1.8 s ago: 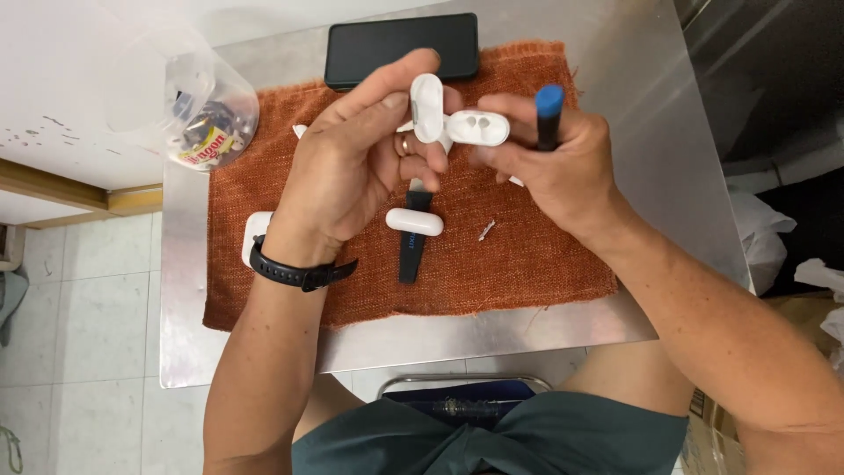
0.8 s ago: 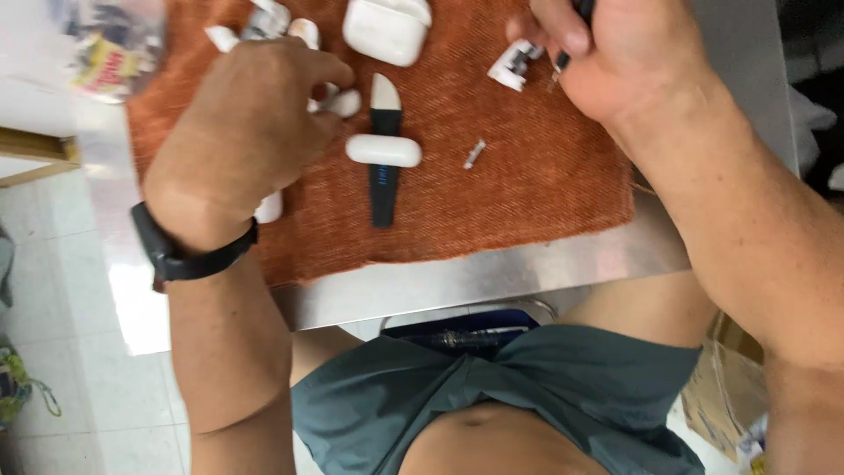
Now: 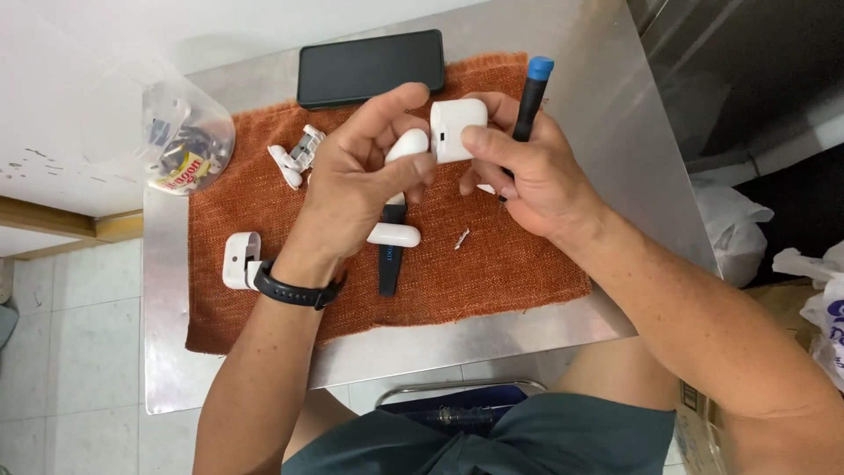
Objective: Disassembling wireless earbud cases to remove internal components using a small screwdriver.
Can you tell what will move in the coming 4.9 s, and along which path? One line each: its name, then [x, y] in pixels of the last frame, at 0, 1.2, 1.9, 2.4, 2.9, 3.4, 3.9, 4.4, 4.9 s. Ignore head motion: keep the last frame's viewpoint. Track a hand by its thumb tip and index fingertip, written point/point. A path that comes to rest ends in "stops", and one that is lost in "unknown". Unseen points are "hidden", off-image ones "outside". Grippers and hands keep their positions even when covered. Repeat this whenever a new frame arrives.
black screwdriver with blue cap: [526, 119] [513, 123] [520, 121] [516, 125] [503, 134] [512, 136] [514, 127] [503, 124] [515, 120]
small white case lid: [407, 146] [422, 135] [427, 119] [425, 128] [419, 127] [423, 128] [423, 131] [421, 124] [432, 153]
left hand: [429, 158]/[425, 93] [424, 159]/[424, 104] [425, 150]/[424, 112] [423, 144]/[405, 97] [410, 139]/[399, 106] [414, 140]/[404, 109] [417, 133]/[414, 106] [426, 149]/[426, 108] [418, 152]/[441, 133]
right hand: [465, 134]/[456, 119] [455, 145]/[442, 121] [458, 142]/[443, 119] [455, 144]/[448, 114] [452, 145]/[448, 122] [458, 149]/[453, 115] [454, 152]/[450, 102] [451, 134]/[453, 171] [462, 128]/[447, 153]

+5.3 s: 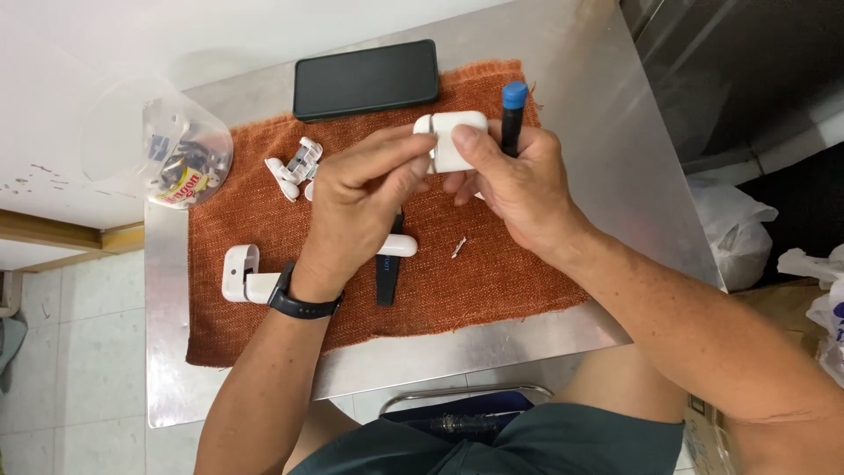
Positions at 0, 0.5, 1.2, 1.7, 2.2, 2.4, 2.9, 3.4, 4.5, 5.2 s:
black screwdriver with blue cap: [512, 125] [500, 132] [499, 140] [502, 148] [513, 137] [496, 147] [470, 164] [488, 168] [490, 146] [516, 114]
white earbud case body: [459, 140] [455, 142] [459, 145] [454, 146] [472, 139] [464, 153] [412, 175] [407, 172] [429, 165] [300, 173]
small white case lid: [423, 133] [419, 141] [424, 142] [414, 142] [436, 221] stops
left hand: [426, 167]/[434, 137] [421, 166]/[409, 122] [427, 166]/[411, 123] [419, 175]/[405, 122] [439, 201]/[436, 195] [450, 197]/[436, 127] [440, 183]/[431, 135] [426, 194]/[433, 154] [437, 176]/[441, 138] [194, 138]/[177, 167]
right hand: [459, 134]/[441, 136] [456, 140]/[436, 140] [452, 147]/[442, 139] [445, 169]/[436, 143] [492, 117]/[456, 154] [477, 122]/[460, 169] [435, 172]/[427, 178] [438, 184]/[428, 169] [456, 177]/[448, 171] [525, 114]/[510, 108]

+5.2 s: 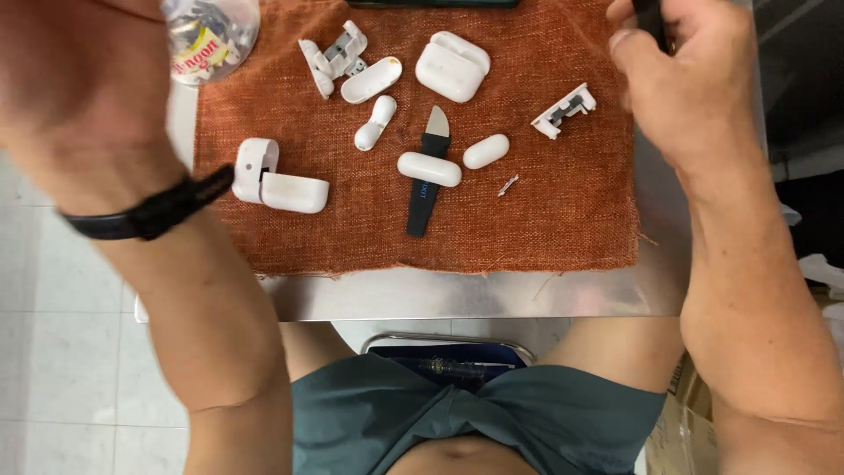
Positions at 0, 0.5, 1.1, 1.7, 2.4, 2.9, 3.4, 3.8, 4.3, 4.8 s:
black screwdriver with blue cap: [650, 18] [571, 77] [497, 57] stops
white earbud case body: [360, 50] [223, 27] [304, 23] [289, 24] [310, 37] [327, 51] [336, 41] [330, 46] [360, 66] [360, 60]
long white rounded case lid: [430, 169] [430, 169] [411, 166] [520, 103] stops
black-handled metal pry tool: [426, 185] [426, 185] [426, 185] [415, 167] [401, 88] [410, 97] [425, 90] [430, 87] [422, 74] [426, 77]
left hand: outside/[207, 7] [225, 29]/[244, 39] [341, 47]/[334, 16] [319, 52]/outside [345, 64]/outside [388, 87]/[348, 24] [370, 58]/[372, 9] [365, 77]/[361, 17] [400, 72]/[387, 37] [400, 70]/[388, 36]
right hand: [626, 38]/[611, 27] [543, 46]/[547, 41] [408, 193]/[405, 143] [383, 193]/[408, 128] [409, 99]/[395, 45] [417, 94]/[398, 61] [416, 90]/[404, 50] [421, 81]/[433, 78] [431, 76]/[430, 61] [433, 81]/[435, 70]

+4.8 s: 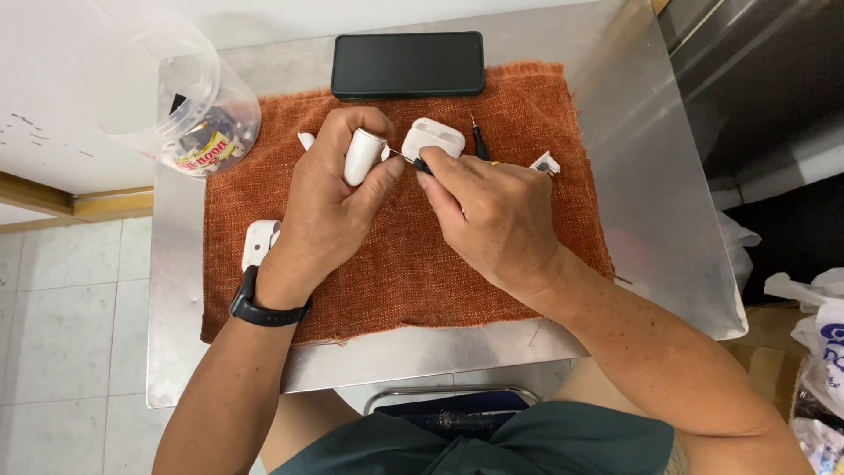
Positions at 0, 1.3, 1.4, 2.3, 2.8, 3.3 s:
white earbud case body: [364, 156] [299, 113] [312, 116] [393, 184] [396, 194] [376, 186]
black-handled metal pry tool: [422, 165] [428, 176] [412, 200] [442, 250] stops
left hand: [398, 160]/[387, 135] [319, 114]/[290, 64] [334, 125]/[300, 64] [409, 204]/[409, 164] [402, 204]/[415, 167] [386, 176]/[392, 158]
right hand: [426, 165]/[428, 159] [434, 183]/[440, 192] [424, 198]/[433, 207] [423, 197]/[408, 185] [435, 195]/[419, 199] outside

